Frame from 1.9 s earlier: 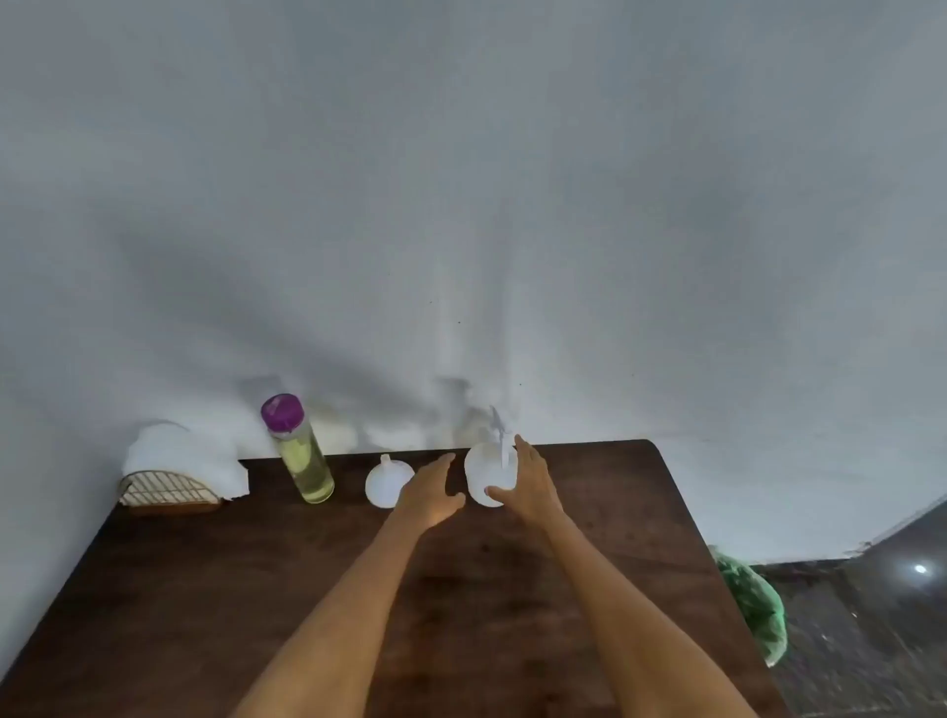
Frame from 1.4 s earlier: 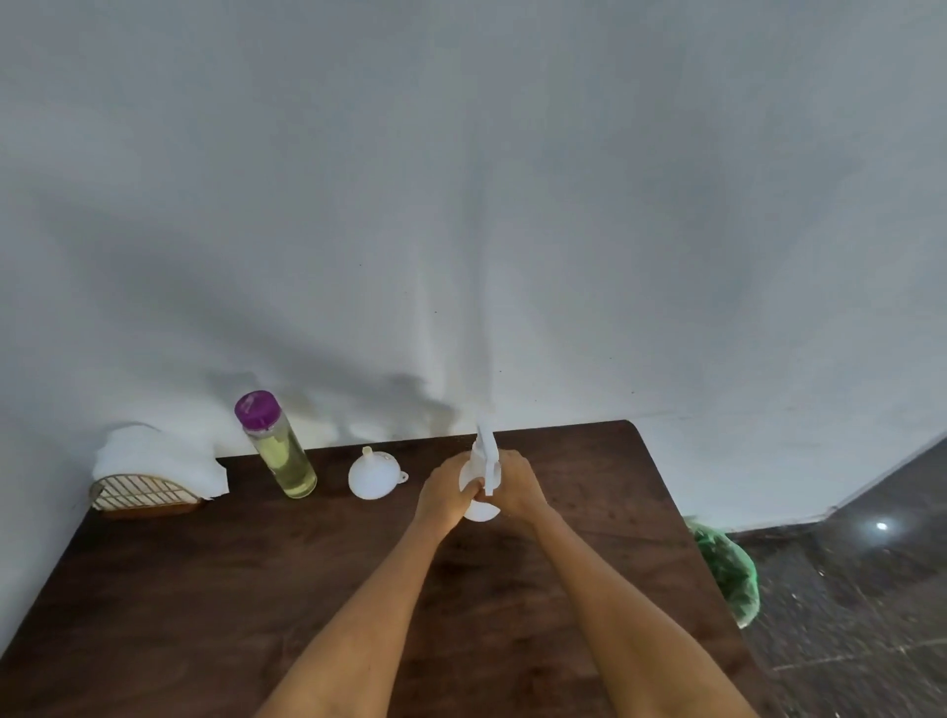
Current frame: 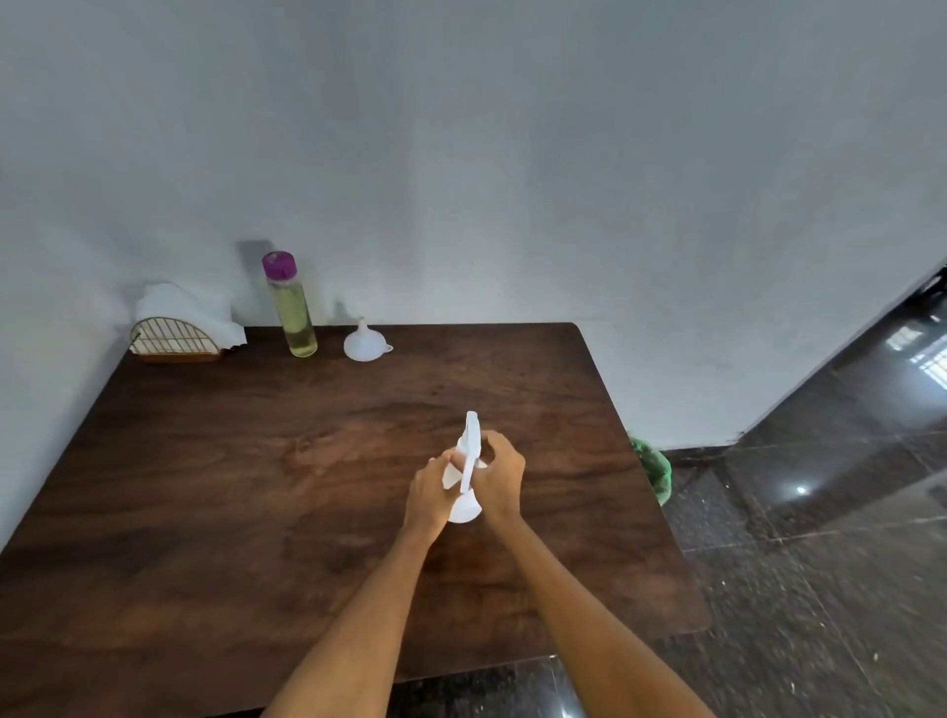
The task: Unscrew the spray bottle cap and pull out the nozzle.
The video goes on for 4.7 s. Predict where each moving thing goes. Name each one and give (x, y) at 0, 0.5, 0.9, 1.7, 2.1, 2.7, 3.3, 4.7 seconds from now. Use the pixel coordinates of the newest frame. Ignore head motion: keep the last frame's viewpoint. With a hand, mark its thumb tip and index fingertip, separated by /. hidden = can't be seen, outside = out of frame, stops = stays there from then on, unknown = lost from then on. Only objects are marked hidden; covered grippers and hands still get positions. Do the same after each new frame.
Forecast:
white plastic spray bottle body: (463, 494) (468, 489) (453, 487) (455, 473) (469, 490) (469, 491) (465, 493) (459, 495)
white trigger spray nozzle with tube: (471, 443) (477, 436) (478, 437) (480, 433) (479, 430) stops
left hand: (468, 478)/(461, 473) (479, 476)/(460, 456) (463, 469)/(466, 465) (465, 460)/(470, 464) (480, 476)/(461, 452) (479, 474)/(458, 455) (476, 473)/(462, 451) (464, 473)/(459, 466)
right hand: (452, 453)/(467, 444) (468, 455)/(460, 451) (447, 447)/(473, 446) (465, 445)/(492, 460) (483, 449)/(482, 458) (487, 425)/(483, 446) (460, 453)/(470, 445) (445, 445)/(481, 436)

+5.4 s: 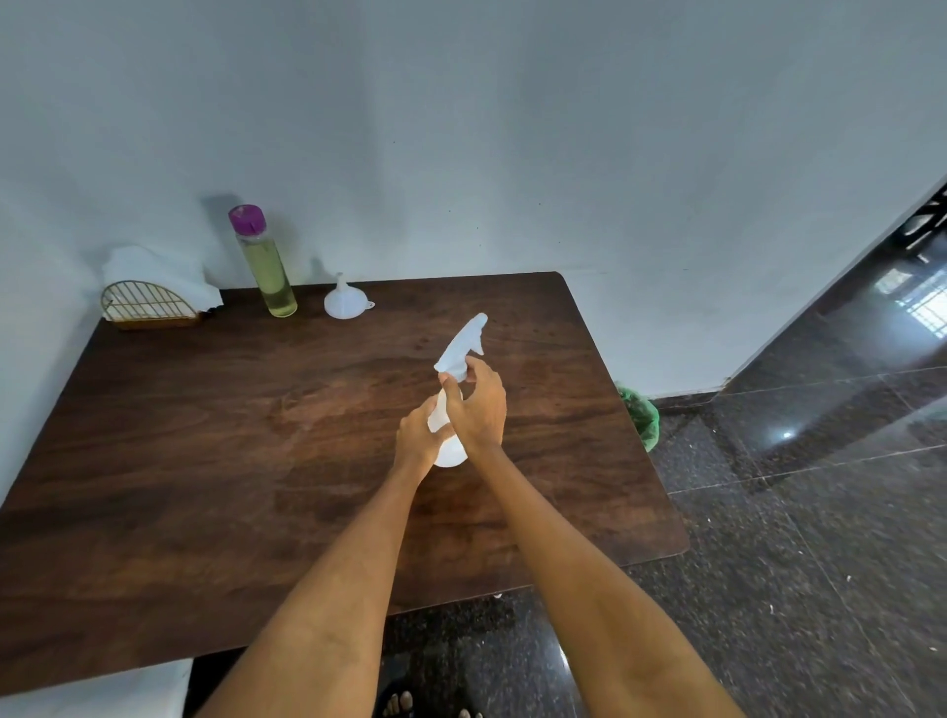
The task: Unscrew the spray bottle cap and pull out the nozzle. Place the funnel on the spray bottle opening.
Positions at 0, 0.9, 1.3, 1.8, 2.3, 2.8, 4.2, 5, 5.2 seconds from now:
white trigger spray nozzle with tube: (460, 348) (568, 225) (571, 251) (541, 398) stops
white plastic funnel: (345, 301) (345, 301) (345, 301) (345, 301) (345, 301) (345, 301) (336, 295) (319, 304) (321, 317)
left hand: (458, 417)/(443, 400) (462, 422)/(438, 399) (461, 422)/(435, 397) (463, 424)/(439, 405) (462, 425)/(438, 403) (459, 433)/(429, 397) (277, 348)/(288, 343) (299, 316)/(305, 321) (321, 331)/(322, 330)
right hand: (445, 373)/(461, 358) (532, 237)/(532, 237) (552, 270)/(545, 280) (540, 423)/(544, 423) (538, 417)/(545, 420) (522, 415)/(533, 408) (320, 312)/(357, 291) (308, 276)/(321, 317) (316, 285)/(319, 332)

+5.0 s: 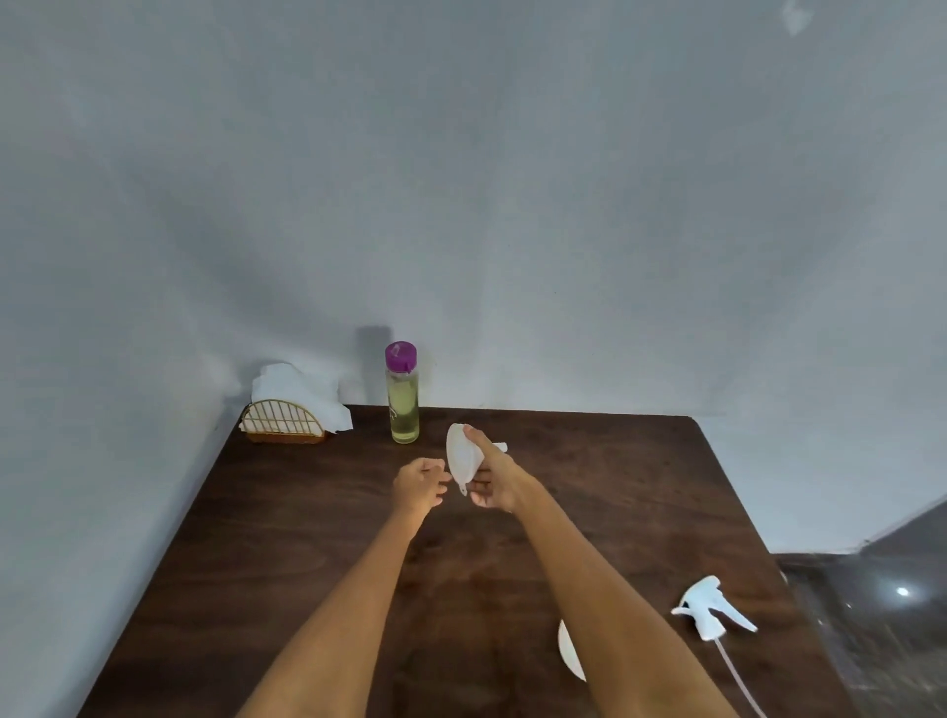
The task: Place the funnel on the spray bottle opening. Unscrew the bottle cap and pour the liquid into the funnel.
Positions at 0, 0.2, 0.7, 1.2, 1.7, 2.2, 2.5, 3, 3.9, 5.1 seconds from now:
white plastic funnel: (465, 454) (478, 485) (550, 568) (630, 569) (644, 570) (630, 581) stops
clear bottle of yellow liquid: (402, 404) (402, 404) (402, 404) (402, 404) (402, 404) (402, 404) (402, 404) (402, 404) (401, 410) (484, 701)
purple bottle cap: (401, 355) (401, 355) (401, 355) (401, 355) (401, 355) (401, 355) (401, 355) (401, 355) (403, 365) (486, 649)
left hand: (441, 465)/(443, 468) (477, 501)/(475, 495) (521, 598)/(494, 558) (593, 570)/(587, 551) (609, 583)/(599, 566) (598, 597)/(592, 589) (562, 576)/(552, 579) (378, 542)/(387, 545) (341, 459)/(347, 458) (505, 715)/(468, 666)
right hand: (462, 429)/(460, 465) (487, 457)/(471, 497) (589, 535)/(584, 565) (678, 559)/(662, 551) (691, 572)/(681, 557) (677, 575)/(664, 566) (690, 543)/(682, 525) (443, 503)/(448, 481) (384, 395)/(407, 382) (455, 716)/(486, 624)

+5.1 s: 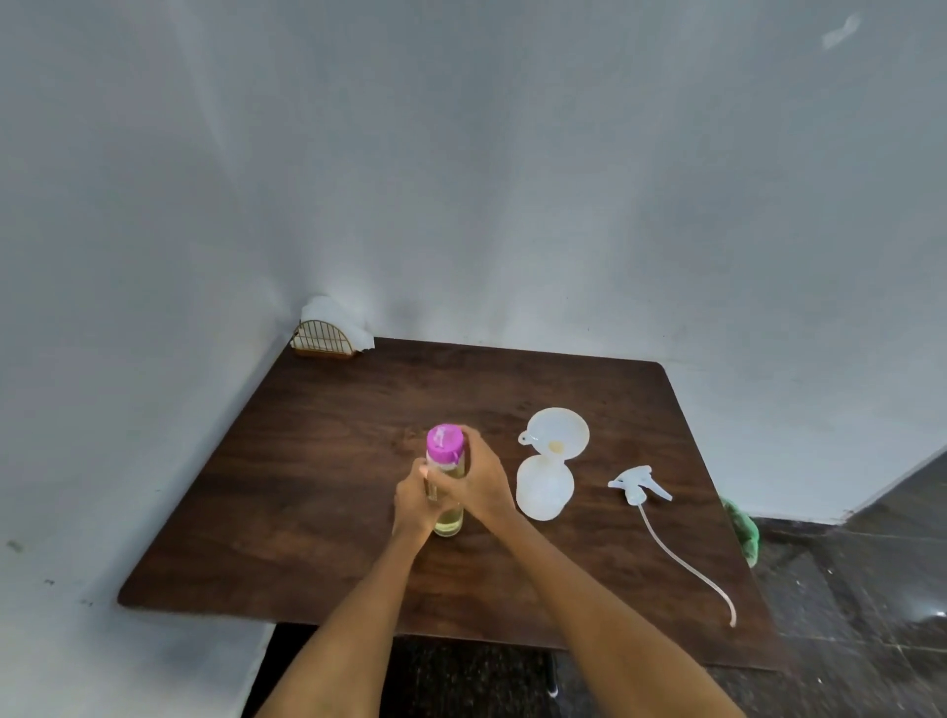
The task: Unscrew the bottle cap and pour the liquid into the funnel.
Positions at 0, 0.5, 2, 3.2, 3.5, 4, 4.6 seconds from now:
clear bottle of yellow liquid: (447, 493) (436, 466) stops
purple bottle cap: (445, 441) (431, 412) (428, 419) (425, 422) (422, 414) (426, 417) (426, 396)
left hand: (459, 499)/(439, 472) (449, 477)/(428, 442) (453, 466)/(438, 444) stops
right hand: (421, 470)/(449, 433) (416, 427)/(440, 397) (415, 422)/(430, 407) (432, 421)/(437, 412) (418, 419)/(439, 412) (422, 432)/(419, 397) (422, 418)/(424, 373)

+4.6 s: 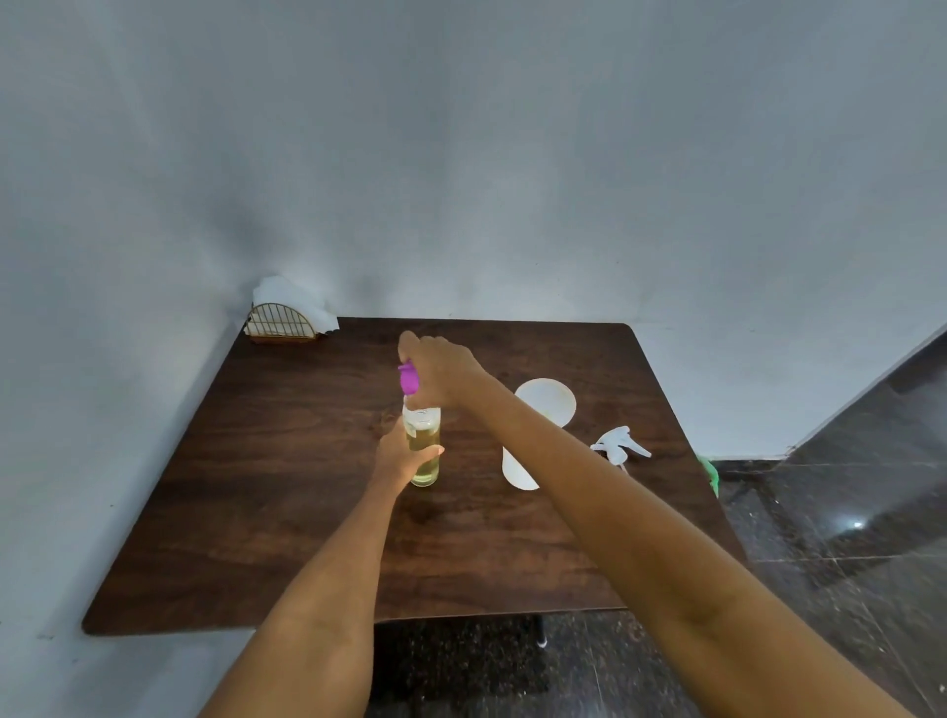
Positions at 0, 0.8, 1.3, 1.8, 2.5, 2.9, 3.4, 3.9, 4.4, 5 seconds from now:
clear bottle of yellow liquid: (423, 446) (421, 438) (421, 438) (421, 438) (431, 464) (530, 492) (615, 427) (613, 406) (620, 402) (620, 395)
purple bottle cap: (410, 379) (615, 512) (620, 520) (624, 529) stops
left hand: (442, 450)/(416, 426) (486, 519)/(473, 502) (478, 531)/(465, 509) (392, 505)/(380, 485) (389, 479)/(394, 471) (459, 469)/(467, 464) (505, 404)/(507, 423) (521, 405)/(518, 415) stops
right hand: (407, 403)/(404, 355) (614, 524)/(618, 488) (596, 514)/(603, 495) (416, 470)/(451, 422) (408, 459)/(430, 438) (507, 489)/(520, 465) (579, 423)/(597, 403) (583, 422)/(599, 393) (589, 420)/(599, 391) (590, 419)/(597, 384)

